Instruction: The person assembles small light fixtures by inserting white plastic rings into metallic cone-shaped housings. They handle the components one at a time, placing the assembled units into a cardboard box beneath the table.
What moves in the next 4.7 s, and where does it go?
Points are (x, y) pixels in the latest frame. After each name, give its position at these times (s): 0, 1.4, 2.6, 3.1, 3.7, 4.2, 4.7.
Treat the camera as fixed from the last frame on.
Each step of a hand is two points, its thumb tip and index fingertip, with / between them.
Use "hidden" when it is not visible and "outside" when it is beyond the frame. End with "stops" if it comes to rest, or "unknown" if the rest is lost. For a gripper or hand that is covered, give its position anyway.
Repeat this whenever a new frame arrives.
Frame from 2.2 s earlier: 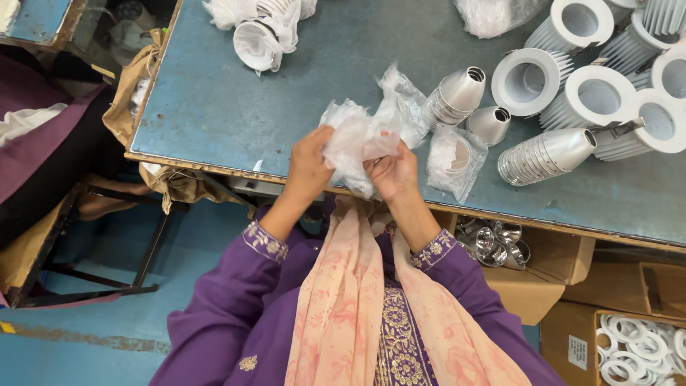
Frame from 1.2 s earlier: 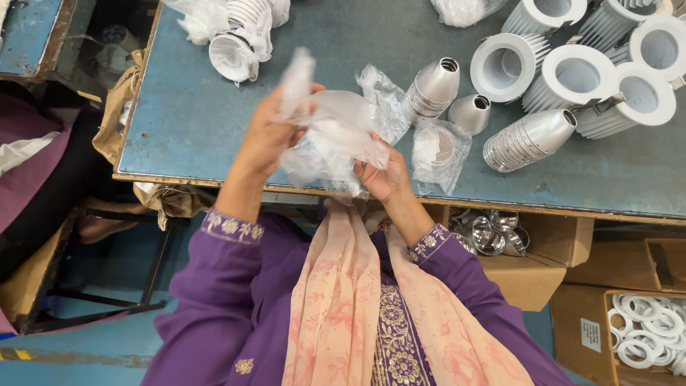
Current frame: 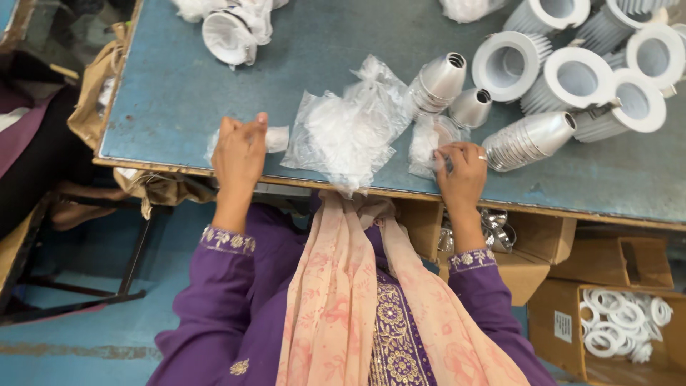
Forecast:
crumpled bunch of plastic wrappers: (252, 140) (332, 99) (332, 94) (302, 134) (322, 178) (309, 154) (269, 148)
clear round lens: hidden (344, 132) (442, 142) (447, 143) (447, 143) (447, 143) hidden
left hand: (270, 124)/(261, 128) (335, 96)/(336, 87) (335, 94)/(343, 89) (314, 136)/(310, 129) (322, 156)/(327, 154) (293, 134)/(301, 136) (246, 131)/(255, 134)
right hand: (437, 154)/(442, 151) (358, 128)/(343, 117) (447, 138)/(458, 125) (386, 131)/(387, 127) (346, 170)/(347, 165) (365, 158)/(367, 132) (382, 123)/(384, 123)

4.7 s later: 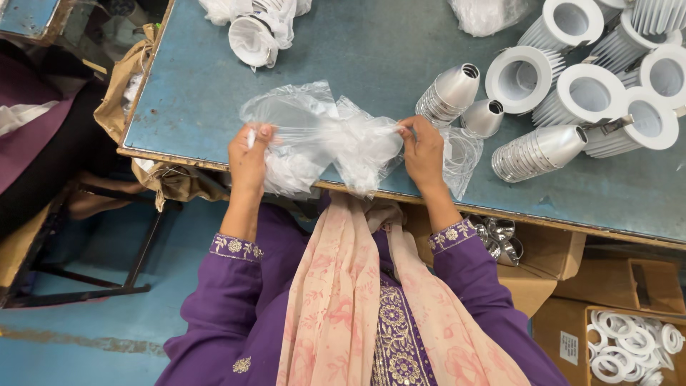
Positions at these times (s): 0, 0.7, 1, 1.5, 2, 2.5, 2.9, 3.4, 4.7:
crumpled bunch of plastic wrappers: (287, 145) (303, 157) (326, 147) (360, 134) (360, 119) (291, 90) (268, 124) (278, 167) (303, 172)
loose clear plastic bag: hidden (393, 110) (399, 112) (399, 112) (399, 112) (399, 112) (399, 112) (393, 114) (298, 134)
clear round lens: hidden hidden hidden (378, 164) (378, 160) (452, 155) (470, 150) (474, 164) (474, 164)
left hand: (267, 126)/(275, 130) (287, 136)/(299, 139) (318, 126)/(315, 126) (371, 106)/(361, 106) (357, 82)/(346, 93) (252, 70)/(250, 72) (254, 115)/(233, 103) (262, 141)/(259, 132) (304, 152)/(312, 152)
right hand: (399, 128)/(401, 128) (404, 130)/(403, 132) (400, 135)/(393, 125) (415, 136)/(372, 125) (397, 144)/(385, 134) (459, 148)/(455, 142) (479, 138)/(483, 131) (400, 125)/(418, 110) (386, 159)/(394, 164)

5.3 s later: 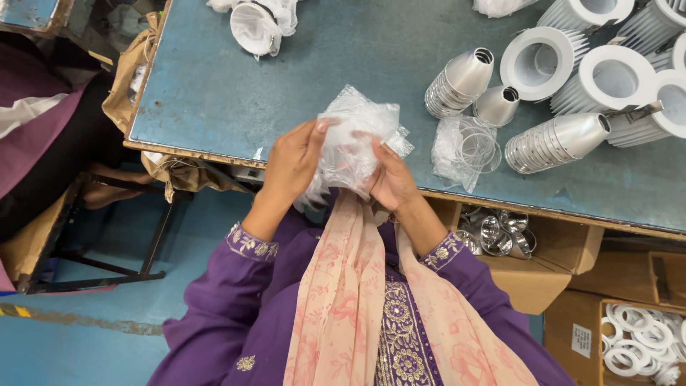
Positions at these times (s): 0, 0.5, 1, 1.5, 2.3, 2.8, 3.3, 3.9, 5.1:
crumpled bunch of plastic wrappers: (334, 155) (360, 134) (347, 134) (363, 137) (292, 115) (309, 145) (331, 180) (328, 166) (313, 128)
clear round lens: hidden (382, 151) (377, 135) (408, 134) (455, 134) (462, 137) (470, 141) (470, 141) hidden
left hand: (322, 124)/(329, 124) (366, 84)/(376, 92) (337, 112)/(342, 109) (373, 114)/(366, 111) (274, 80)/(276, 84) (308, 110)/(297, 111) (349, 156)/(342, 157) (341, 176)/(347, 165) (323, 129)/(318, 123)
right hand: (379, 142)/(356, 136) (409, 131)/(378, 126) (397, 132)/(401, 116) (396, 125)/(394, 115) (461, 123)/(462, 112) (430, 132)/(442, 114) (320, 210)/(317, 193) (327, 201)/(324, 204) (484, 246)/(490, 218)

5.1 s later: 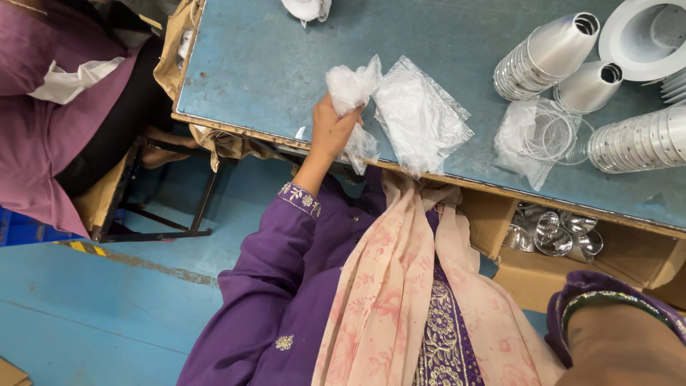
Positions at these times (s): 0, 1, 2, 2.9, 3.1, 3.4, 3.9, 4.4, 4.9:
crumpled bunch of plastic wrappers: (352, 102) (353, 95) (339, 103) (373, 130) (385, 171) (391, 190) (375, 167) (304, 131) (365, 73)
stack of clear plastic pouches: (420, 115) (420, 115) (409, 107) (423, 135) (419, 140) (412, 139) (412, 148) (425, 122) (415, 115)
left hand: (362, 103)/(358, 95) (378, 113)/(358, 86) (352, 108)/(350, 101) (381, 141)/(375, 124) (377, 175)/(379, 151) (375, 199)/(384, 182) (374, 180)/(374, 161) (319, 135)/(322, 119) (385, 96)/(384, 74)
right hand: (552, 284)/(566, 249) (544, 195)/(580, 180) (427, 127)/(437, 107) (418, 192)/(440, 200) (441, 173)/(447, 182) (420, 138)/(448, 94) (406, 150)/(421, 104) (427, 106)/(431, 84) (415, 101)/(421, 83)

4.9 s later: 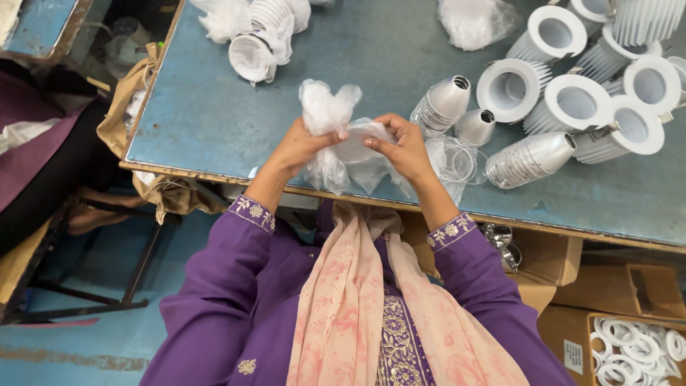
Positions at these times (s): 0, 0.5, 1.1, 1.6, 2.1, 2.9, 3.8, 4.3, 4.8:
crumpled bunch of plastic wrappers: (326, 120) (339, 126) (370, 86) (379, 57) (305, 22) (273, 114) (300, 151) (345, 179) (366, 183)
stack of clear plastic pouches: (367, 152) (372, 157) (384, 128) (404, 95) (345, 42) (296, 128) hidden hidden hidden
clear round lens: (364, 139) (372, 137) (381, 134) (373, 131) (371, 133) (464, 159) (457, 157) stops
left hand: (342, 138)/(341, 122) (344, 142)/(348, 132) (356, 99)/(361, 80) (364, 69)/(373, 49) (285, 13)/outside (258, 114)/(255, 98) (309, 154)/(307, 137) (332, 188)/(334, 164) (352, 207)/(346, 174)
right hand: (366, 143)/(370, 130) (368, 147)/(371, 135) (380, 148)/(383, 120) (376, 141)/(385, 121) (379, 137)/(384, 125) (479, 152)/(488, 138) (304, 207)/(307, 174) (341, 181)/(331, 172) (374, 173)/(363, 164)

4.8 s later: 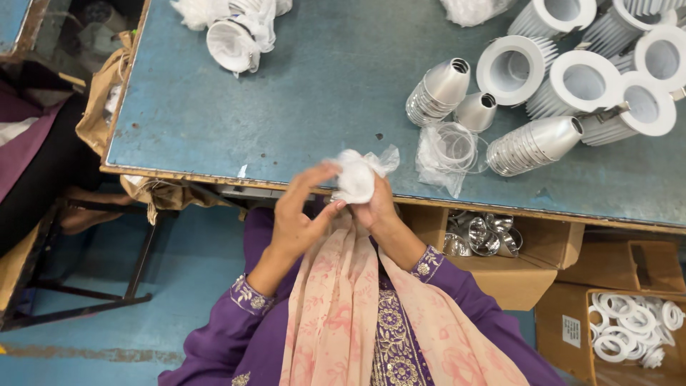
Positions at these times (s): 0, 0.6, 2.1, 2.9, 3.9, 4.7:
crumpled bunch of plastic wrappers: (359, 176) (323, 203) hidden hidden hidden hidden
left hand: (345, 206)/(335, 173) (309, 241)/(329, 190) (155, 117)/(149, 108) (160, 126)/(156, 118) (219, 198)/(216, 190) (445, 196)/(444, 157)
right hand: (366, 165)/(354, 157) (321, 193)/(306, 182) (265, 207)/(267, 168) (271, 208)/(272, 171) (297, 216)/(299, 175) (501, 180)/(502, 169)

